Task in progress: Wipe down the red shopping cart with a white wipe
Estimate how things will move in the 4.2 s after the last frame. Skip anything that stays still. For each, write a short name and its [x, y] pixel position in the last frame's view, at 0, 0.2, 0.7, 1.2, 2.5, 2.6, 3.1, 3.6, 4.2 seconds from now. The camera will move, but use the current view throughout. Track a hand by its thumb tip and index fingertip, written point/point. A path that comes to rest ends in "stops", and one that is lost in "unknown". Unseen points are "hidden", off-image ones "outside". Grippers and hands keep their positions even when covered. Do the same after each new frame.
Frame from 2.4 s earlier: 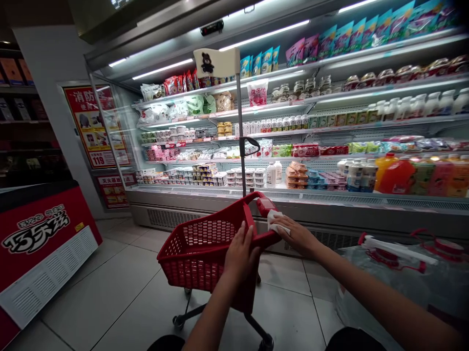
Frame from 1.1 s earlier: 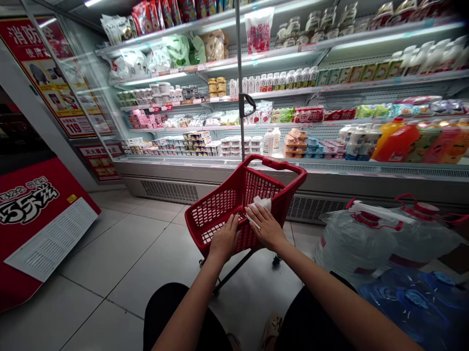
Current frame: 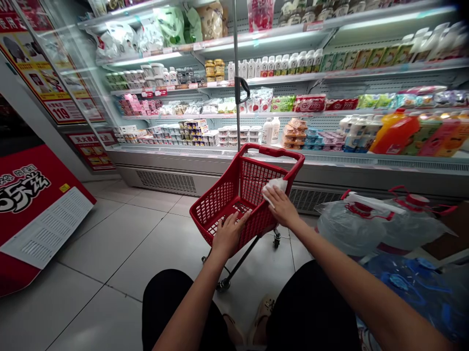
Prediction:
small red shopping cart: [242, 200] [241, 198] [236, 197] [234, 196] [231, 195] [231, 193] [229, 191] [229, 191] [225, 191]
white wipe: [274, 189] [253, 205] [257, 199] [259, 192] [256, 200] [258, 200] [245, 218] [256, 211] [264, 208]
left hand: [235, 226]/[249, 211] [240, 223]/[241, 204] [240, 221]/[239, 203] [231, 233]/[235, 215] [232, 235]/[229, 208] [232, 235]/[228, 208] [234, 234]/[233, 208] [233, 232]/[230, 208] [239, 235]/[236, 209]
right hand: [269, 203]/[263, 192] [254, 224]/[243, 209] [255, 217]/[246, 201] [256, 207]/[248, 193] [257, 216]/[247, 204] [256, 216]/[249, 202] [237, 237]/[232, 217] [249, 229]/[245, 211] [260, 225]/[257, 208]

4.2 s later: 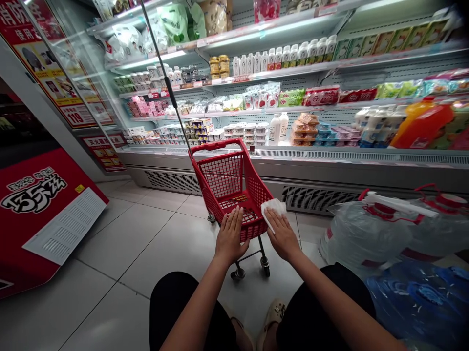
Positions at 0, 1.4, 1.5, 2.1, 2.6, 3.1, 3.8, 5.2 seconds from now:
small red shopping cart: [232, 192] [227, 192] [227, 191] [228, 192] [226, 194] [225, 197] stops
white wipe: [273, 210] [261, 218] [258, 218] [269, 208] [263, 220] [272, 221] [275, 218] [278, 208]
left hand: [247, 238]/[244, 211] [252, 244]/[252, 215] [251, 244]/[251, 216] [251, 231]/[247, 203] [252, 235]/[251, 206] [259, 238]/[260, 211] [255, 236]/[260, 210] [248, 227]/[253, 201]
right hand: [269, 227]/[265, 209] [255, 234]/[249, 216] [253, 240]/[245, 221] [264, 223]/[260, 206] [256, 232]/[252, 216] [267, 236]/[260, 219] [277, 237]/[269, 221] [268, 218]/[267, 203]

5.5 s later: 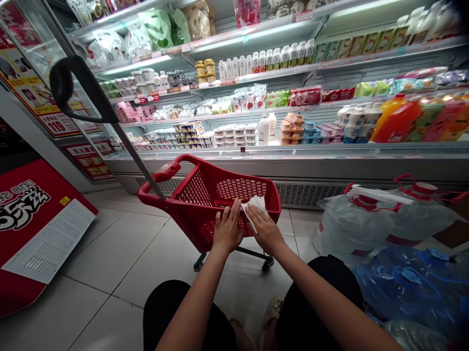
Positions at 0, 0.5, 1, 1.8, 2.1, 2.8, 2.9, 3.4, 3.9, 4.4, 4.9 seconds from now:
white wipe: [255, 207] [258, 205] [276, 203] [270, 202] [237, 206] [244, 205] [243, 205] [270, 199] [266, 200] [265, 201] [232, 206]
left hand: [238, 229]/[240, 202] [244, 230]/[244, 205] [225, 226]/[224, 205] [226, 226]/[225, 203] [228, 225]/[226, 203] [230, 226]/[228, 202] [228, 226]/[228, 202] [239, 235]/[238, 214] [227, 275]/[227, 264] [202, 214]/[201, 202] [200, 223]/[203, 202]
right hand: [250, 224]/[245, 207] [252, 220]/[248, 205] [270, 212]/[267, 201] [262, 213]/[259, 201] [233, 221]/[225, 207] [242, 218]/[236, 206] [240, 219]/[234, 206] [268, 208]/[263, 197] [265, 212]/[259, 201] [257, 209]/[254, 198] [230, 219]/[224, 205]

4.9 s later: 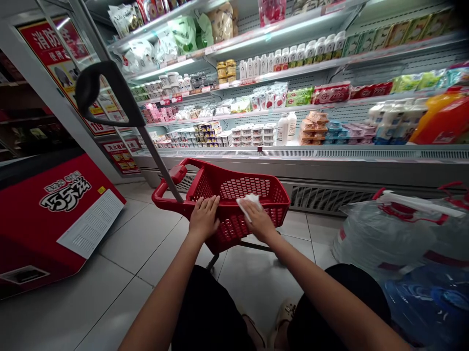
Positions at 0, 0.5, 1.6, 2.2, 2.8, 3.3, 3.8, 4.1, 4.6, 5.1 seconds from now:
small red shopping cart: [225, 203] [228, 201] [231, 201] [231, 201] [231, 201] [231, 201] [229, 198] [230, 197] [235, 196] [237, 196]
white wipe: [248, 203] [243, 201] [258, 202] [235, 202] [279, 208] [271, 214] [269, 209] [267, 208] [290, 206] [267, 207]
left hand: [217, 217]/[220, 197] [223, 216]/[226, 193] [223, 216]/[225, 190] [229, 216]/[231, 191] [227, 219]/[229, 193] [224, 219]/[226, 195] [224, 216]/[225, 194] [223, 214]/[225, 192] [229, 215]/[230, 192] [231, 214]/[230, 192]
right hand: [246, 215]/[241, 201] [241, 216]/[237, 200] [257, 216]/[250, 202] [232, 215]/[226, 202] [272, 212]/[267, 203] [271, 219]/[264, 203] [262, 219]/[257, 203] [262, 217]/[256, 203] [285, 212]/[280, 202] [260, 211]/[256, 198]

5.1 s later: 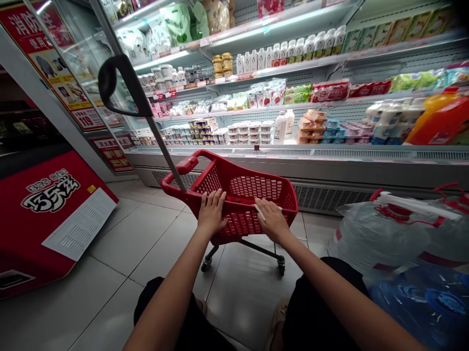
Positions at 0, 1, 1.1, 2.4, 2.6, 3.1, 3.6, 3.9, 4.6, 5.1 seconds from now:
small red shopping cart: [232, 198] [236, 193] [236, 191] [226, 183] [227, 185] [225, 188] [224, 194] stops
white wipe: [264, 210] [230, 209] [226, 207] [245, 211] [265, 200] [262, 209] [249, 223] [238, 225] [228, 224] [237, 209]
left hand: [226, 217]/[225, 193] [226, 210]/[226, 187] [224, 210]/[224, 187] [234, 204]/[226, 192] [229, 206]/[223, 193] [234, 212]/[226, 197] [224, 211]/[212, 196] [226, 216]/[216, 200] [222, 214]/[212, 200] [218, 217]/[211, 200]
right hand: [257, 214]/[253, 200] [230, 213]/[226, 194] [225, 213]/[222, 193] [261, 224]/[245, 209] [272, 214]/[259, 201] [269, 221]/[254, 212] [254, 238]/[240, 222] [251, 231]/[234, 228] [238, 239]/[220, 236] [241, 219]/[229, 211]

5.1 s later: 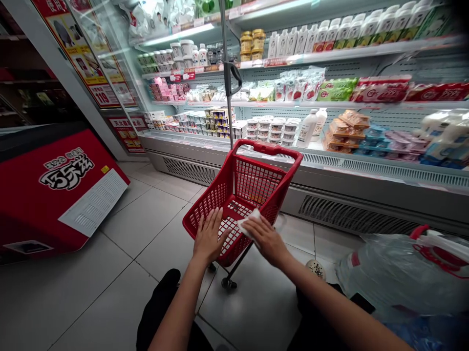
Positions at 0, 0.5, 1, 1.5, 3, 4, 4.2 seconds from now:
white wipe: [250, 223] [270, 202] [253, 214] [259, 211] [287, 191] [261, 206] [280, 190]
left hand: [229, 229]/[222, 209] [234, 237]/[224, 215] [238, 238]/[235, 216] [255, 235]/[251, 211] [255, 234]/[254, 213] [239, 231]/[233, 208] [228, 236]/[225, 216]
right hand: [253, 236]/[241, 225] [272, 213]/[259, 203] [266, 226]/[251, 215] [265, 228]/[253, 215] [289, 208]/[277, 193] [278, 221]/[261, 209] [291, 206]/[278, 191]

